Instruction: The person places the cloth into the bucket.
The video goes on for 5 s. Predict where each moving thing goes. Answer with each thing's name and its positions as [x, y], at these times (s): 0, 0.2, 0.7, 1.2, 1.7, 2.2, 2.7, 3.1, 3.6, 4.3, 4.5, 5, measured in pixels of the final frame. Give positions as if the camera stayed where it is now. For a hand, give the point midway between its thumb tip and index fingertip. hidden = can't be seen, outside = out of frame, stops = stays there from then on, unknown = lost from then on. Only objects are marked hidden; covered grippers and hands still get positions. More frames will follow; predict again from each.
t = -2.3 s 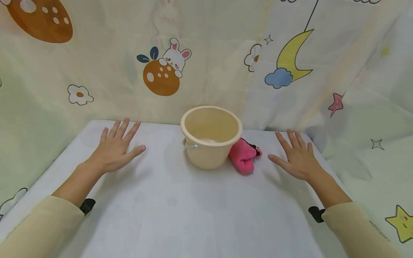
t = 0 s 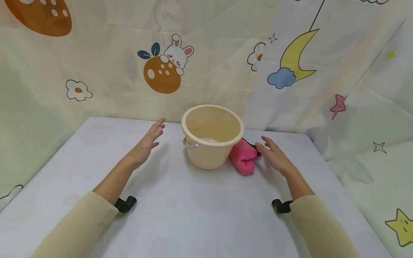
pink cloth with black trim: [244, 156] [244, 156] [244, 156] [243, 156] [242, 155] [241, 155] [241, 156] [246, 154] [257, 148] [261, 139] [263, 134] [262, 125]
left hand: [164, 123] [168, 124] [177, 122] [184, 121] [189, 123] unknown
right hand: [260, 140] [258, 142] [252, 143] [245, 142] [243, 143] [238, 143] [241, 143] [248, 142] [261, 138] [268, 128] [269, 123] [269, 114]

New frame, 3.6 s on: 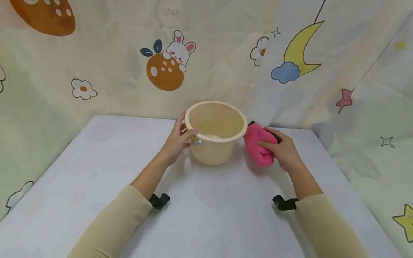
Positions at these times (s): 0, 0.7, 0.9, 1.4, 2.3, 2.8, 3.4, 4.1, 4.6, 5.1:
pink cloth with black trim: [260, 145] [265, 135] [266, 130] [266, 121] [254, 102] [246, 102] [230, 105] [223, 114] [221, 116] [219, 120]
right hand: [264, 134] [271, 124] [273, 119] [273, 109] [260, 91] [251, 91] [235, 94] [227, 102] [223, 106] [218, 112]

